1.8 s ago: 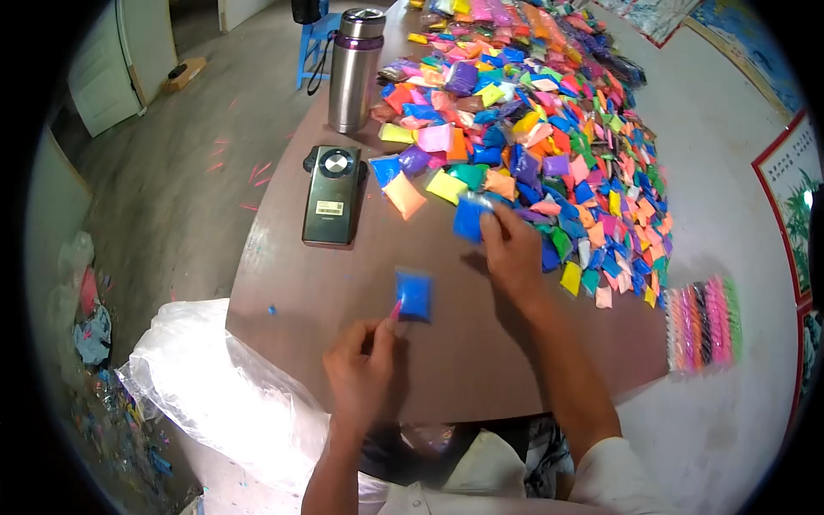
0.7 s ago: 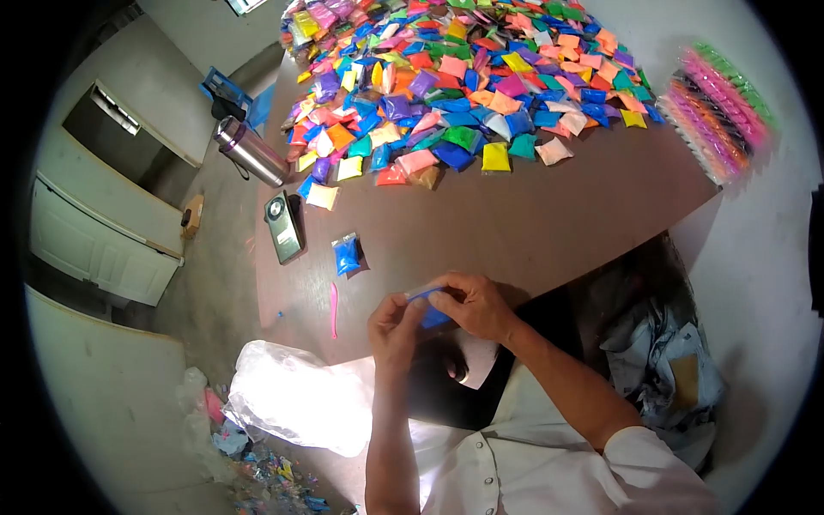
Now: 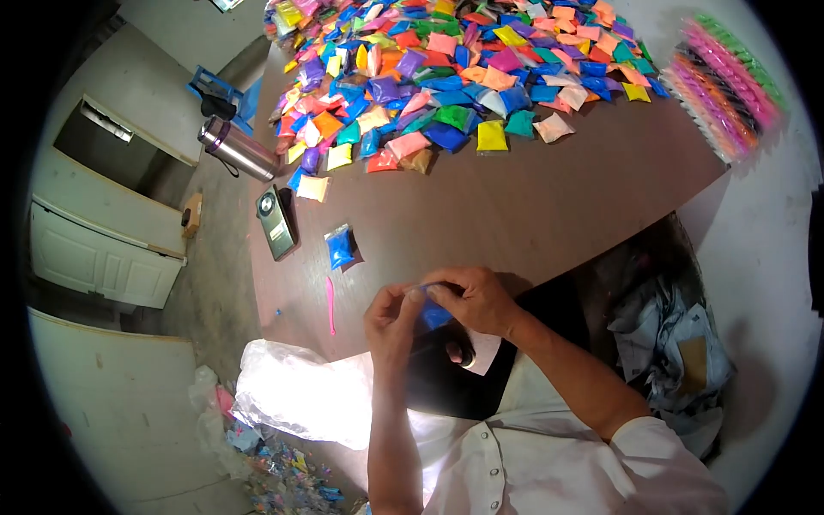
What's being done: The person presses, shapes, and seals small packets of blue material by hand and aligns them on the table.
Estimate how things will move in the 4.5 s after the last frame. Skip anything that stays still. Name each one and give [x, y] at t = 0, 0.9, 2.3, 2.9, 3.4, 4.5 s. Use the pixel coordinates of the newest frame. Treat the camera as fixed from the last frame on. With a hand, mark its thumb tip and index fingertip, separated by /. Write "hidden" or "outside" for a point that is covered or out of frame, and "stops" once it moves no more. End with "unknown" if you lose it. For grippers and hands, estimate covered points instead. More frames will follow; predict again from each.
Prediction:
blue clay packet: [434, 309] [423, 293] [421, 291] [426, 299] [429, 305] [435, 308]
left hand: [414, 288]/[418, 289] [419, 295]/[421, 284] [443, 301]/[433, 290] [424, 299]/[426, 291] [414, 295]/[414, 289] [420, 292]/[423, 289]

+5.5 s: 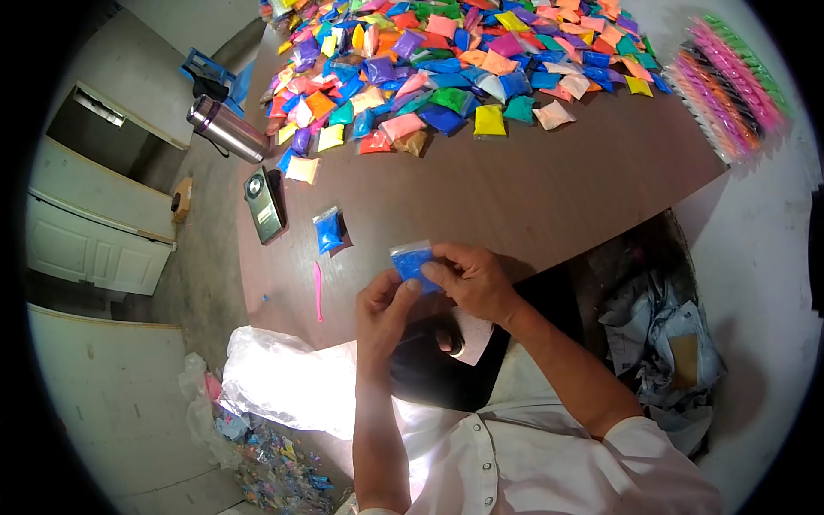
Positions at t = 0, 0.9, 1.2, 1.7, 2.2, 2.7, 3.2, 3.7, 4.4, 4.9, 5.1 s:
blue clay packet: [415, 265] [412, 271] [416, 271] [417, 265] [421, 277] [421, 292] [422, 296] [414, 288] [418, 271] stops
left hand: [414, 282]/[418, 271] [429, 287]/[422, 270] [432, 288]/[426, 273] [425, 284]/[422, 272] [413, 282]/[416, 272] [408, 277]/[412, 272] [403, 277]/[407, 275] [405, 277]/[408, 269] [420, 279]/[416, 266] [320, 300]/[313, 294] [345, 314]/[334, 304]
right hand: [427, 269]/[422, 255] [426, 269]/[426, 260] [427, 268]/[423, 259] [432, 259]/[426, 252] [426, 271]/[420, 262] [424, 283]/[422, 275] [423, 277]/[421, 272] [422, 274]/[418, 265] [425, 263]/[426, 253] [425, 268]/[428, 253] [436, 297]/[432, 269]

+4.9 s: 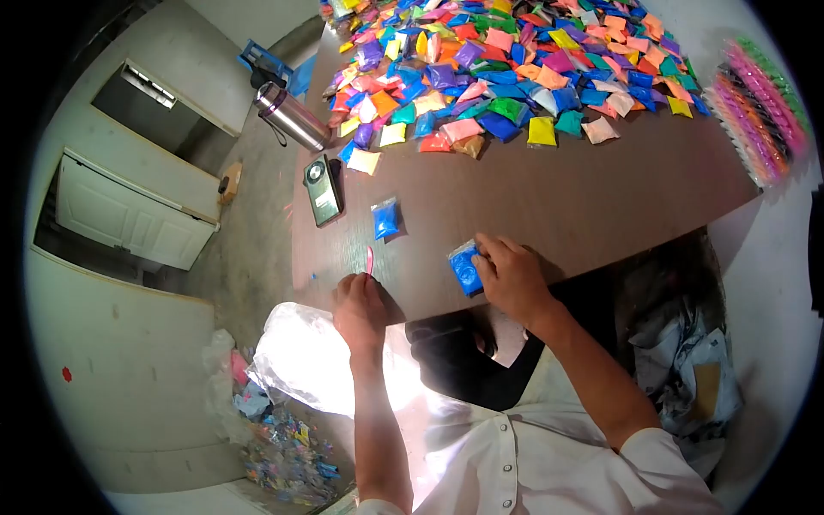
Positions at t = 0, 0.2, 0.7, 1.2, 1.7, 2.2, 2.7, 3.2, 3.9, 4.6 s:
blue clay packet: [467, 268] [469, 267] [467, 273] [477, 280] [476, 279] [477, 280] [481, 279] [477, 277] [477, 280] [510, 278]
pink plastic sculpting tool: [369, 268] [384, 277] [422, 308] [455, 288] [440, 283] [454, 276] [478, 274] [479, 279] [471, 284] [502, 289]
left hand: [370, 282]/[364, 275] [393, 297]/[383, 287] [410, 323]/[411, 313] [451, 302]/[449, 293] [434, 300]/[433, 286] [441, 281]/[438, 284] [472, 278]/[467, 279] [465, 283]/[461, 287] [461, 291]/[456, 293] [493, 296]/[488, 299]
right hand: [475, 259]/[479, 247] [482, 286]/[482, 260] [481, 306]/[477, 284] [497, 314]/[485, 292] [494, 310]/[485, 290] [492, 304]/[484, 291] [491, 304]/[485, 292] [492, 307]/[485, 293] [491, 304]/[484, 291] [518, 297]/[525, 274]

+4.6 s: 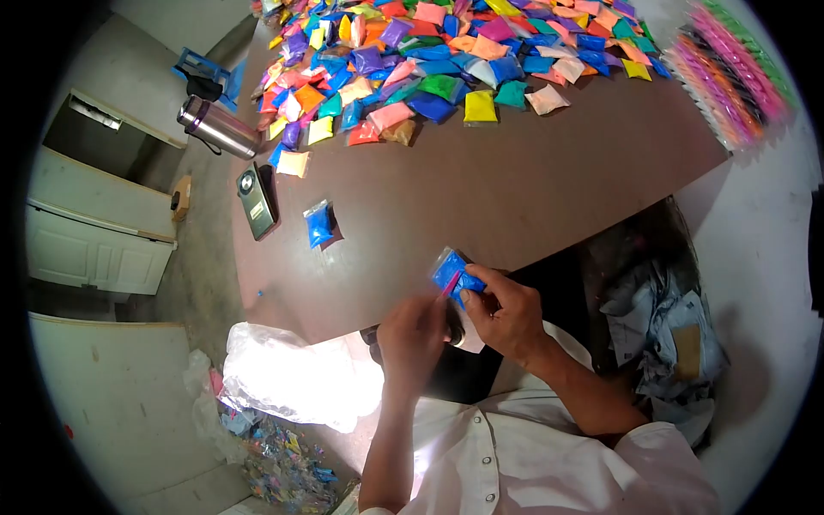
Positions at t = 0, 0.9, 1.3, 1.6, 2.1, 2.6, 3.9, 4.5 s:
pink plastic sculpting tool: [448, 288] [453, 277] [461, 262] [458, 273] [407, 286] [349, 293] [390, 313] [400, 294]
left hand: [438, 298]/[433, 302] [448, 289]/[441, 289] [449, 270]/[440, 273] [450, 284]/[443, 286] [400, 293]/[397, 299] [346, 303]/[345, 308] [384, 322]/[383, 325] [389, 302]/[387, 306]
right hand: [466, 297]/[471, 271] [470, 296]/[475, 273] [471, 295]/[477, 274] [470, 296]/[477, 274] [469, 295]/[480, 273] [460, 303]/[462, 274] [461, 311]/[451, 274] [460, 307]/[452, 267]

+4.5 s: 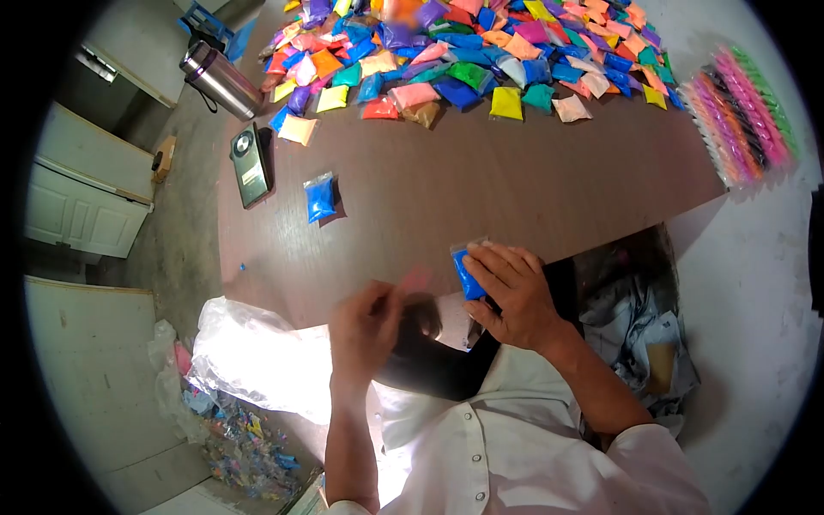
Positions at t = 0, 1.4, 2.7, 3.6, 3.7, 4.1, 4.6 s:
blue clay packet: [469, 272] [426, 260] [431, 258] [424, 258] [422, 258] [387, 215] [350, 188]
pink plastic sculpting tool: [409, 283] [302, 246] stops
left hand: [397, 290]/[393, 295] [301, 262]/[302, 264] [301, 262]/[303, 264] [300, 262]/[300, 264] stops
right hand: [470, 303]/[469, 260] [428, 306]/[423, 250] [478, 347]/[469, 317] [427, 302]/[416, 255] [424, 299]/[415, 255] [386, 238]/[376, 205] [345, 210]/[338, 180]

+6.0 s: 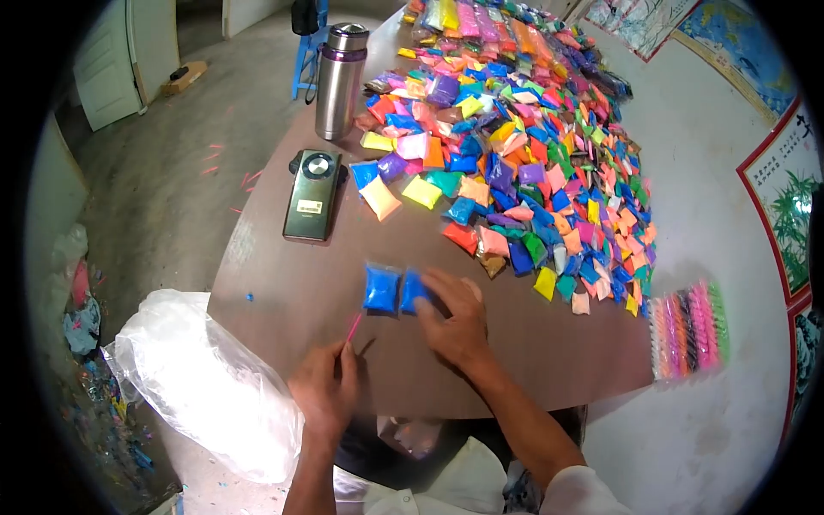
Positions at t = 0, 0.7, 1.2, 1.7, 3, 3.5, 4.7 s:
pink plastic sculpting tool: [352, 331] [351, 333] [357, 334] hidden [381, 366] stops
blue clay packet: [364, 171] [357, 173] [436, 199] [479, 351] [453, 388] [464, 396] [468, 373]
left hand: [346, 345]/[342, 347] [348, 351]/[345, 353] [348, 352]/[345, 354] [354, 354]/[346, 351] [447, 371]/[447, 370] [458, 373]/[456, 374] [465, 376]/[456, 377]
right hand: [420, 303]/[428, 280] [366, 180]/[360, 162] [437, 197]/[447, 186] [491, 347]/[487, 338] [469, 384]/[469, 372] [475, 390]/[475, 377] [477, 378]/[476, 365]

